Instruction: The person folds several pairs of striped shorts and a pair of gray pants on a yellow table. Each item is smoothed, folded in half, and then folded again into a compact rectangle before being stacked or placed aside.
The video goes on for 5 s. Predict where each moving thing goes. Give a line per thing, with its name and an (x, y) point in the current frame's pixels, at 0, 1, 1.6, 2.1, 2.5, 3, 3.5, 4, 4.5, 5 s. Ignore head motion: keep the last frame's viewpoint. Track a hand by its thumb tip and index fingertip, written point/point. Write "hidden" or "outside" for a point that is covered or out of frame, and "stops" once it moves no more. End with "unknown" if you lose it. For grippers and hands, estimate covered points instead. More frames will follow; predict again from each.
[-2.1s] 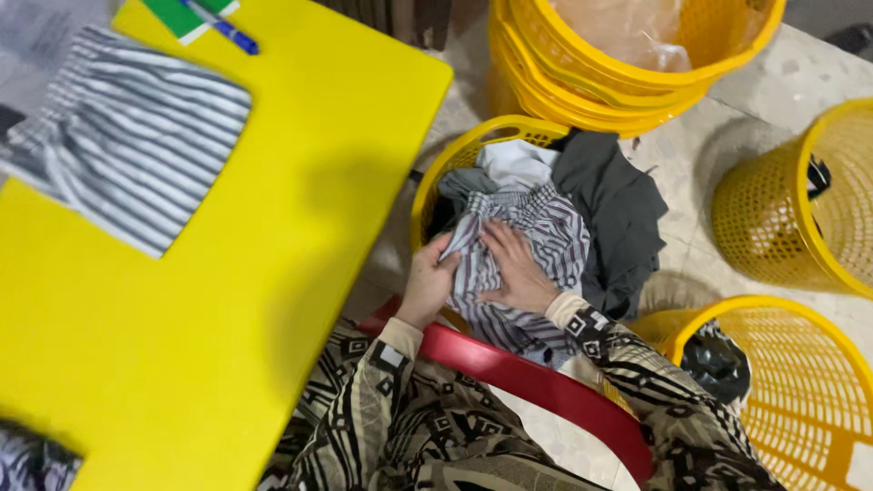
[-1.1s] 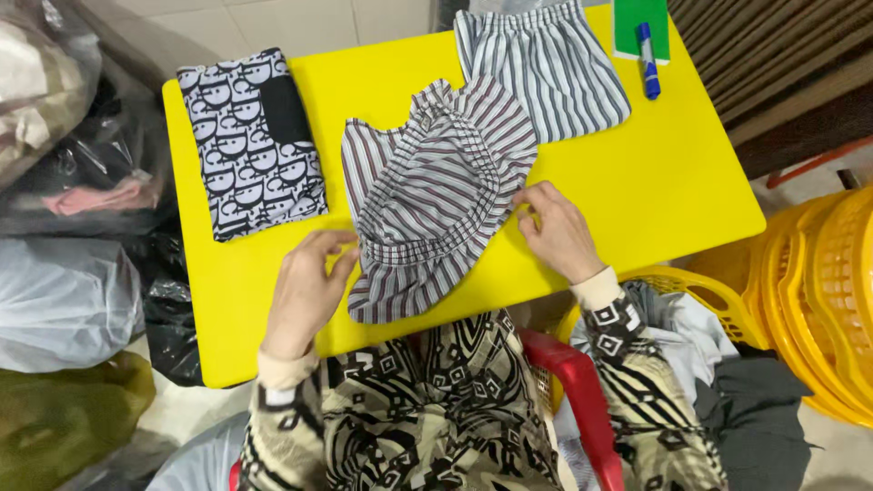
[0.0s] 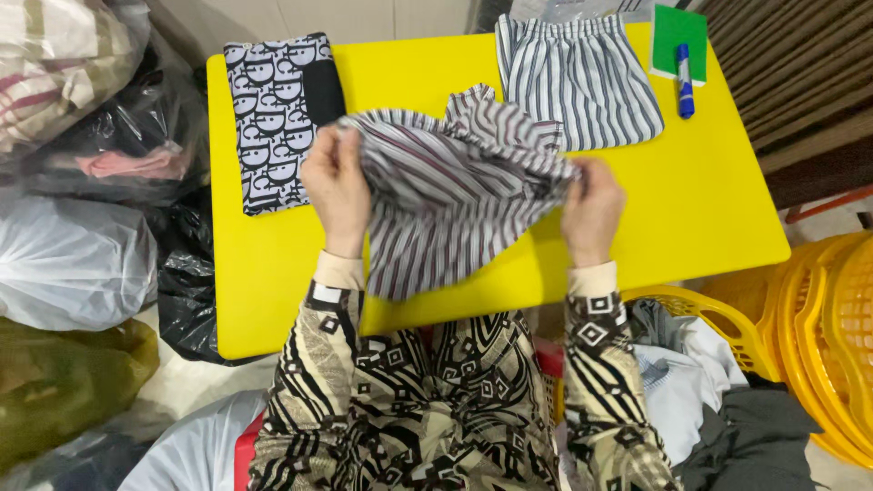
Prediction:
gray and maroon striped shorts: (457, 191) (464, 202) (464, 206) (464, 217) (461, 219) (463, 219) (448, 235) (450, 228) (456, 254) (457, 254)
left hand: (356, 132)/(363, 133) (367, 240)/(359, 222) (383, 264)/(383, 246) (350, 229)/(346, 224) (431, 265)/(404, 240) (386, 234)/(391, 231) (316, 248)/(296, 236) (361, 252)/(344, 250) (321, 247)/(301, 232) (351, 201)/(348, 207)
right hand: (578, 177)/(577, 159) (511, 260)/(527, 245) (492, 263)/(505, 241) (568, 192)/(559, 189) (490, 303)/(497, 285) (517, 246)/(520, 244) (583, 229)/(590, 226) (538, 233)/(539, 234) (584, 191)/(593, 186) (545, 229)/(551, 227)

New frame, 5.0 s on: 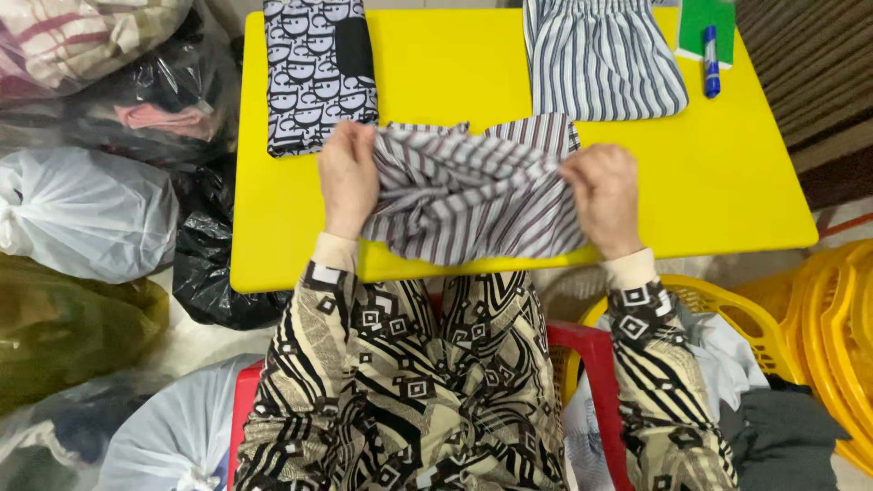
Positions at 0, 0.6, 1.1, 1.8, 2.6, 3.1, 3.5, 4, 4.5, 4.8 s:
gray and maroon striped shorts: (471, 191) (441, 197) (451, 180) (458, 188) (459, 184) (470, 175) (510, 189) (475, 210) (458, 103) (464, 170)
left hand: (369, 128)/(366, 136) (355, 208)/(342, 221) (284, 163)/(280, 154) (412, 190)/(404, 169) (365, 131)/(358, 118) (390, 198)/(336, 159) (386, 196)/(387, 179) (439, 150)/(431, 118) (323, 17)/(323, 7) (427, 247)/(430, 230)
right hand: (561, 171)/(568, 169) (565, 191)/(569, 183) (592, 98)/(591, 102) (551, 185)/(556, 181) (525, 176)/(526, 164) (607, 112)/(608, 104) (697, 177)/(683, 154) (569, 190)/(576, 169) (692, 69)/(704, 59) (602, 160)/(610, 151)

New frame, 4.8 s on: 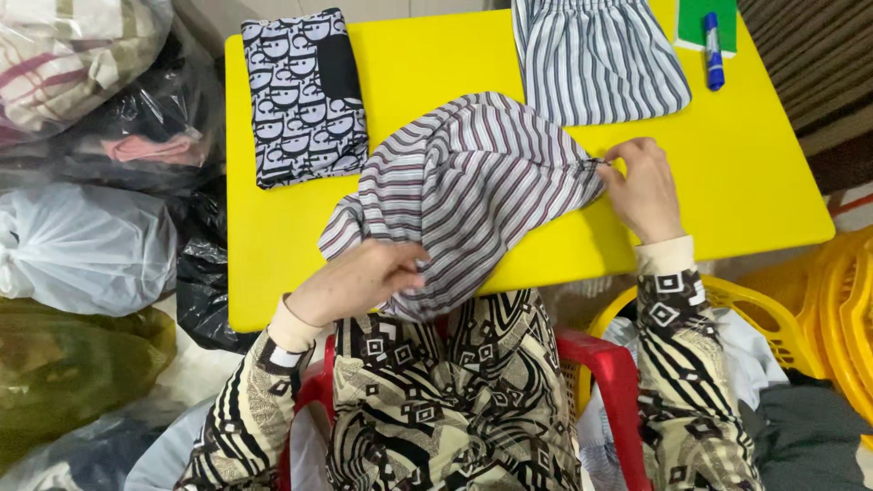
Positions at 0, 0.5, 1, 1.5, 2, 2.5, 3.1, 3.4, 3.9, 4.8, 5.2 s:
gray and maroon striped shorts: (457, 194) (452, 204) (440, 194) (454, 202) (456, 204) (460, 214) (457, 175) (484, 60) (477, 159) (509, 160) (510, 191)
left hand: (422, 283)/(424, 262) (374, 171)/(366, 170) (337, 119)/(344, 127) (363, 215)/(353, 213) (389, 206)/(379, 203) (342, 258)/(331, 255) (391, 221)/(390, 180) (378, 127)/(351, 58) (383, 196)/(368, 178) (383, 143)/(374, 141) (411, 206)/(401, 210)
right hand: (602, 170)/(610, 160) (533, 148)/(535, 147) (471, 167)/(474, 161) (582, 228)/(583, 220) (514, 196)/(511, 178) (617, 219)/(627, 210) (518, 153)/(525, 142) (632, 34)/(632, 27) (583, 178)/(593, 181) (647, 152)/(651, 157) (653, 225)/(667, 218)

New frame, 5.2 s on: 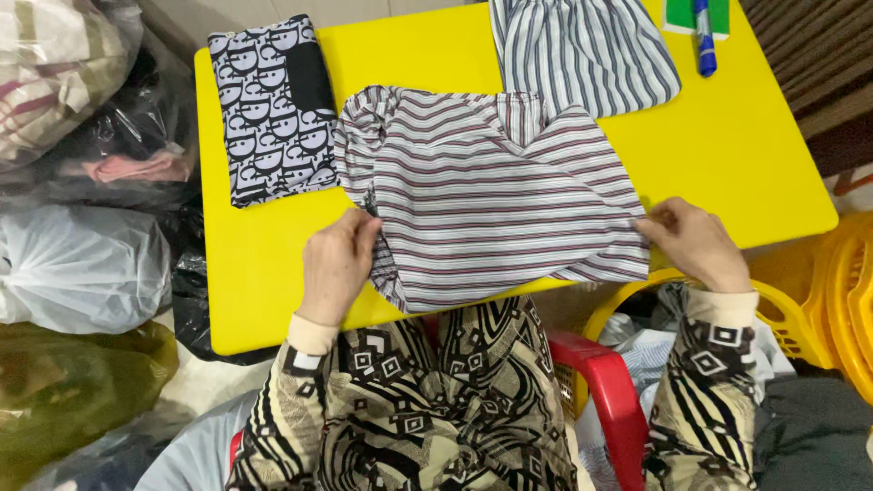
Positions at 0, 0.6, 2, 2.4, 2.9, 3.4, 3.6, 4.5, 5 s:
gray and maroon striped shorts: (488, 198) (482, 202) (482, 146) (491, 141) (500, 144) (463, 146) (451, 138) (489, 115) (469, 134)
left hand: (382, 222)/(372, 226) (344, 240)/(340, 234) (307, 173)/(308, 170) (325, 122)/(299, 84) (374, 154)/(352, 149) (308, 133)/(308, 131) (266, 71)/(253, 52) (360, 6)/(357, 3) (268, 174)/(274, 175)
right hand: (641, 224)/(656, 215) (605, 195)/(616, 187) (692, 145)/(696, 148) (631, 131)/(666, 95) (422, 130)/(433, 112) (518, 76)/(509, 74) (520, 75)/(514, 75) (681, 70)/(681, 67) (641, 178)/(642, 175)

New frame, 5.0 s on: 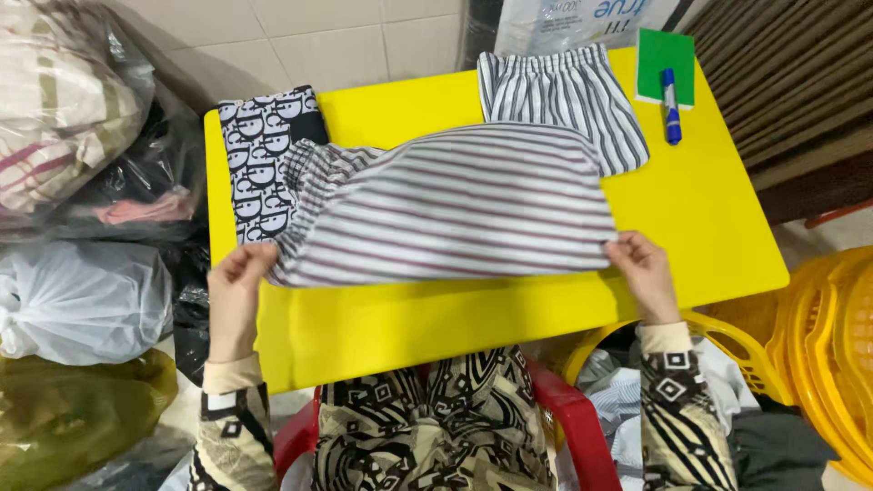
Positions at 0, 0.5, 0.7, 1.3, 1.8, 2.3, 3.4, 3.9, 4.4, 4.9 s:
gray and maroon striped shorts: (450, 207) (448, 230) (442, 231) (440, 271) (447, 275) (430, 279) (426, 278) (418, 274) (417, 277) (424, 281)
left hand: (268, 249)/(273, 246) (298, 257)/(296, 255) (242, 293)/(243, 284) (273, 367)/(270, 370) (328, 264)/(310, 246) (287, 295)/(282, 286) (487, 224)/(504, 215) (485, 229)/(516, 200) (499, 259)/(515, 246) (581, 278)/(573, 253)
right hand: (606, 243)/(607, 240) (614, 242)/(615, 243) (679, 269)/(680, 268) (614, 330)/(613, 306) (587, 225)/(604, 211) (611, 283)/(616, 276) (545, 301)/(560, 304) (567, 283)/(591, 290) (581, 285)/(600, 265) (585, 294)/(594, 267)

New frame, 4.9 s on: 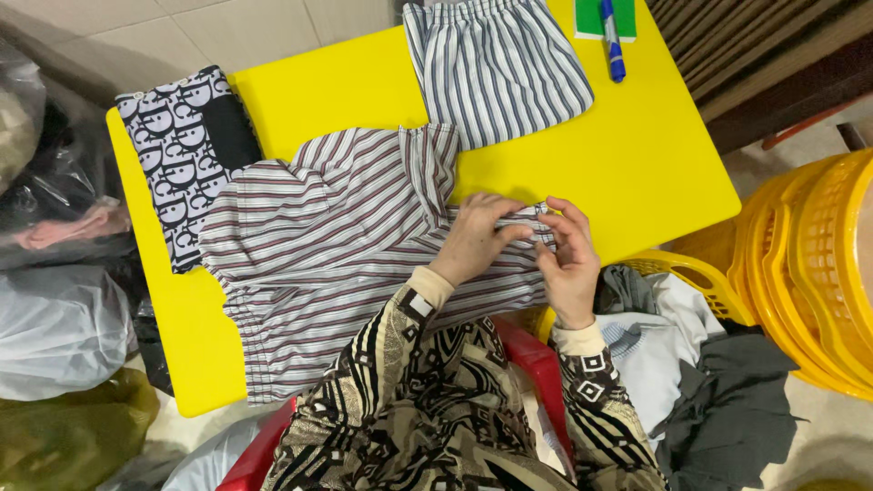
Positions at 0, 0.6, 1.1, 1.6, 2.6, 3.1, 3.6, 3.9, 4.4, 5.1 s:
gray and maroon striped shorts: (371, 259) (372, 256) (363, 254) (367, 250) (372, 258) (375, 261) (374, 256) (391, 245) (405, 236) (393, 246)
left hand: (530, 232)/(520, 208) (468, 191)/(457, 187) (417, 151)/(404, 156) (474, 150)/(467, 149) (495, 196)/(495, 187) (490, 208)/(502, 195) (441, 237)/(438, 215) (263, 288)/(222, 287) (273, 286)/(251, 294) (241, 304)/(218, 263)
right hand: (538, 248)/(541, 220) (535, 210)/(552, 194) (527, 212)/(532, 193) (537, 230)/(526, 223) (524, 230)/(522, 218) (520, 222)/(516, 209) (546, 191)/(553, 182) (562, 168)/(569, 165) (575, 154)/(581, 146) (599, 154)/(607, 147)

